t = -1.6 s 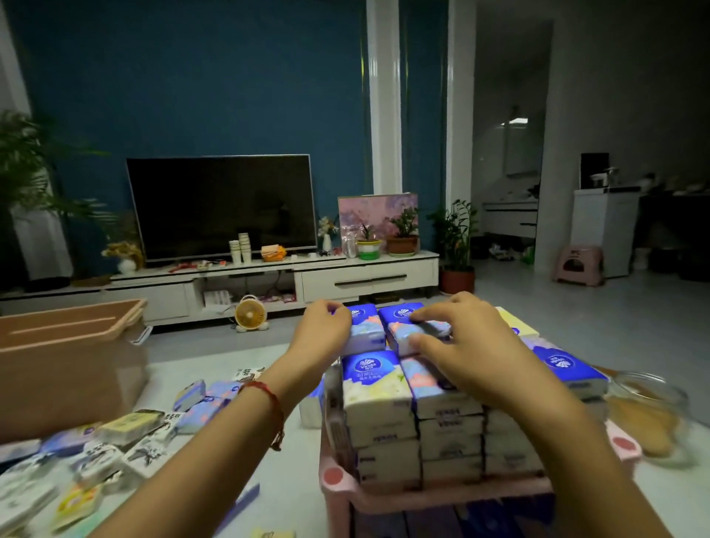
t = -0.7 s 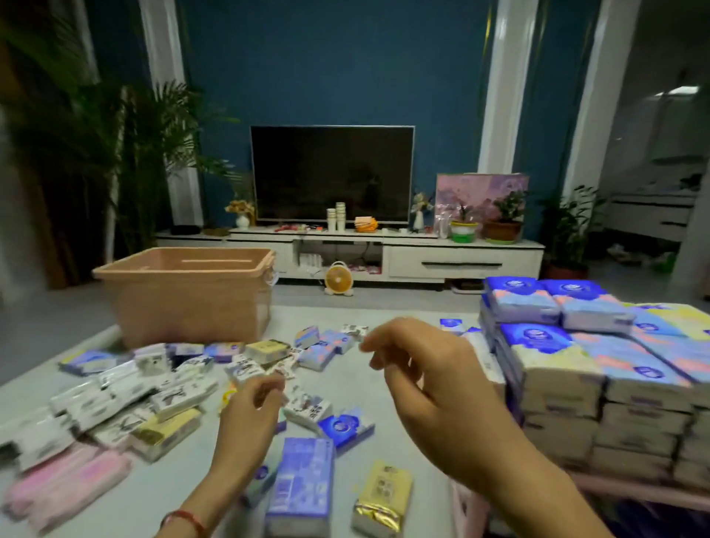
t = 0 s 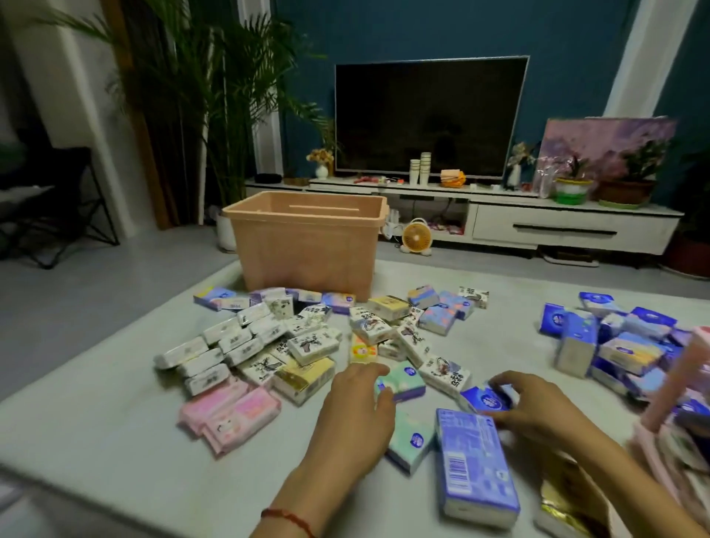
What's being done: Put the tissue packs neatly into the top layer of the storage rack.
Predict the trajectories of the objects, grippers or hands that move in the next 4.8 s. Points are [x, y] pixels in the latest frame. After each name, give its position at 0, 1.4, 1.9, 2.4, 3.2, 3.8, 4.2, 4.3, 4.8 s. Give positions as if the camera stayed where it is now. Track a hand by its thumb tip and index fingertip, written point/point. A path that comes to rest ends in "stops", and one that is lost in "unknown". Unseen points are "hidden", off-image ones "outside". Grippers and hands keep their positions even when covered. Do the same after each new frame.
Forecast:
blue and pale yellow tissue pack: [485, 399] [398, 370] [542, 329] outside outside outside outside outside outside
light blue and pink floral tissue pack: [437, 318] [460, 359] [647, 348] outside outside outside stops
left hand: [384, 372]/[387, 346] [380, 334]/[394, 351] unknown
right hand: [473, 411]/[484, 382] [443, 374]/[460, 350] unknown

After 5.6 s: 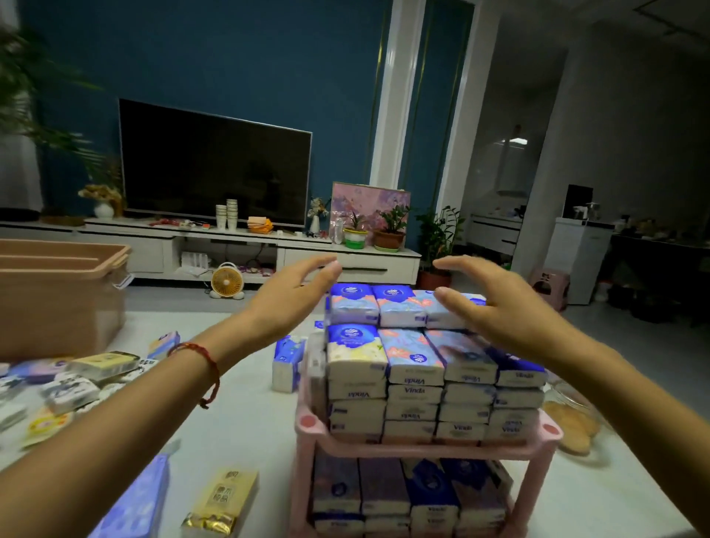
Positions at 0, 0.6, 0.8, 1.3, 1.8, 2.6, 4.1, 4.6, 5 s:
yellow and blue swirl tissue pack: [164, 345] [164, 345] [164, 345] [164, 345] [164, 345] [180, 358] [370, 352] [353, 343] [351, 338]
light blue and pink floral tissue pack: [188, 354] [188, 354] [188, 354] [188, 354] [189, 370] [219, 366] [417, 344] [405, 345] [401, 340]
left hand: [344, 265]/[343, 249] [161, 527]/outside [140, 470]/[144, 469] [88, 396]/[104, 389] [59, 391]/[80, 379] [160, 434]/[110, 298] [402, 370]/[354, 281] [366, 361]/[341, 291] [370, 359]/[337, 288]
right hand: [434, 290]/[426, 256] [182, 435]/[169, 417] [211, 429]/[218, 408] [157, 370]/[174, 353] [139, 360]/[186, 351] [98, 366]/[140, 355] [437, 320]/[440, 336] [419, 334]/[425, 323] [476, 337]/[481, 309]

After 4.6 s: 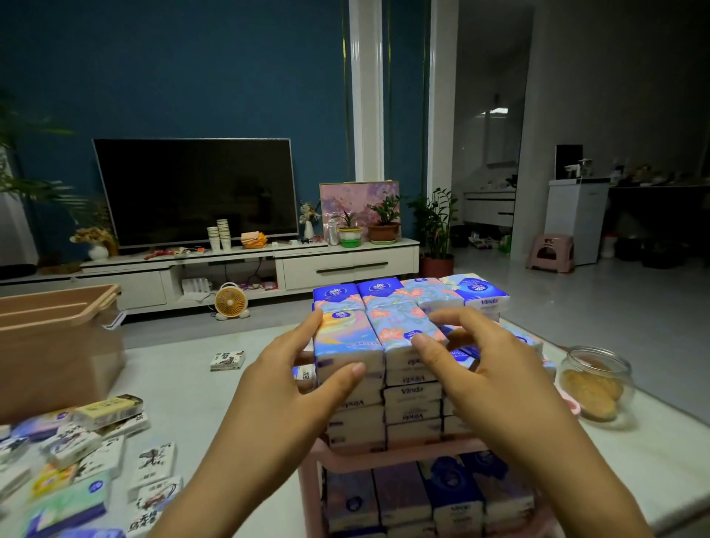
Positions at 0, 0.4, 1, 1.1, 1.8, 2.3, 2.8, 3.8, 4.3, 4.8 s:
yellow and blue swirl tissue pack: [347, 344] [344, 339] [346, 340] [348, 339] [335, 333] stops
left hand: [360, 362]/[325, 291] [364, 359]/[321, 289] [365, 359]/[333, 295] [367, 358]/[335, 295] [304, 268]/[317, 269] outside outside outside outside [130, 535]/outside
right hand: [413, 325]/[420, 311] [476, 318]/[478, 287] [469, 355]/[464, 333] [469, 354]/[467, 339] [524, 298]/[517, 271] outside outside outside/[703, 512] outside outside

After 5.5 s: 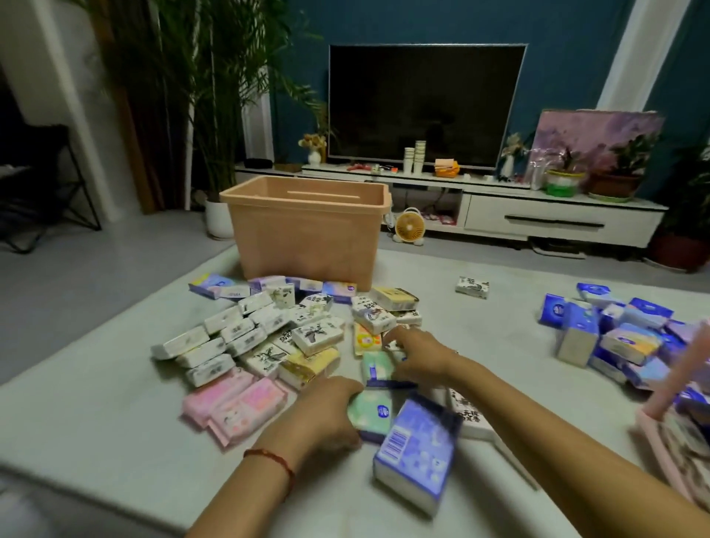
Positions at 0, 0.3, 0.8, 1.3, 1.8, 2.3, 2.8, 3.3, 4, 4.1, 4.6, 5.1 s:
mint green tissue pack: [372, 414] [357, 392] [496, 386] hidden hidden hidden hidden outside outside stops
mint green tissue pack with navy side: [385, 369] [382, 369] [699, 317] outside outside outside hidden hidden outside stops
left hand: [358, 433]/[363, 384] [352, 407]/[343, 363] [494, 430]/[483, 363] unknown
right hand: [395, 360]/[383, 338] [397, 386]/[393, 361] [668, 390]/[666, 294] unknown

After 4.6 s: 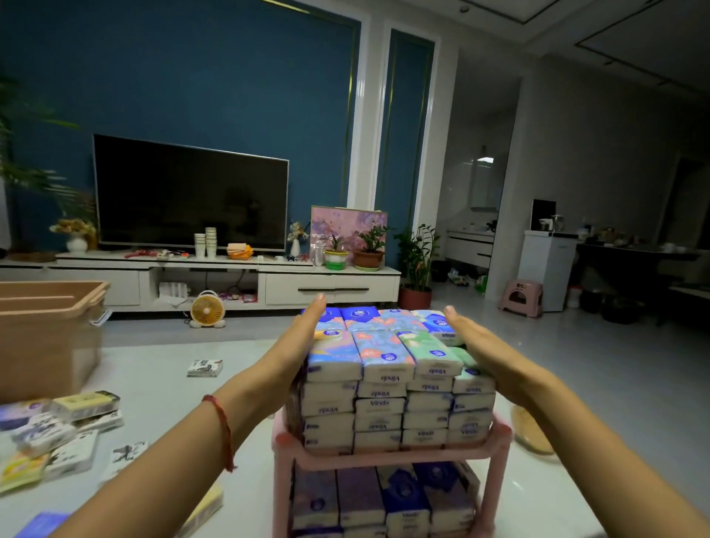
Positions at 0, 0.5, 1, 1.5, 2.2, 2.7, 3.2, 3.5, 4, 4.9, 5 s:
blue and lilac tissue pack: hidden hidden hidden hidden outside outside outside outside [604, 378] [481, 350] [469, 360]
left hand: [332, 296]/[352, 333] [141, 389]/[158, 383] outside outside outside outside outside outside [503, 357]/[498, 368] [320, 299]/[345, 344] [324, 296]/[349, 338]
right hand: [439, 305]/[429, 317] [280, 302]/[278, 282] [21, 485]/[5, 482] [16, 474]/outside outside outside outside outside [534, 404]/[549, 370] [466, 307]/[435, 328] [464, 303]/[429, 323]

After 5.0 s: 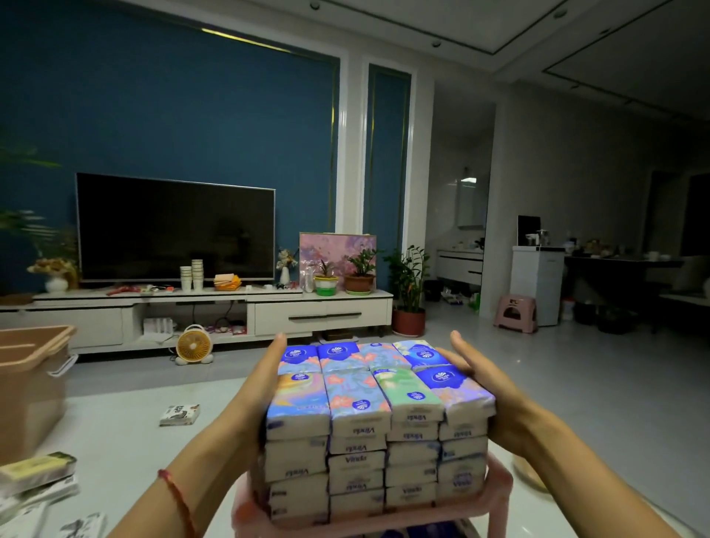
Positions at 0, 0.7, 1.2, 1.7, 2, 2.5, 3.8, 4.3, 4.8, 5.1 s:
blue, mint and white tissue pack: [265, 407] [265, 407] [265, 407] [265, 407] [265, 407] [265, 407] [190, 454] [185, 428] [234, 336] [317, 346]
light blue and pink floral tissue pack: hidden hidden hidden hidden hidden hidden hidden [238, 380] [273, 283] [348, 344]
left hand: [294, 335]/[322, 381] [288, 332]/[315, 387] [310, 327]/[294, 315] [360, 364]/[353, 348] [313, 293]/[320, 291] [39, 529]/[60, 509] [111, 440]/[124, 445] [90, 430]/[92, 436] [151, 323]/[156, 316] [274, 322]/[270, 315]
right hand: [447, 334]/[412, 357] [433, 336]/[421, 365] [389, 335]/[388, 319] [367, 367]/[360, 348] [352, 330]/[351, 310] [49, 529]/[48, 503] [194, 396]/[205, 396] [240, 389]/[249, 374] [272, 262]/[263, 261] [348, 317]/[337, 317]

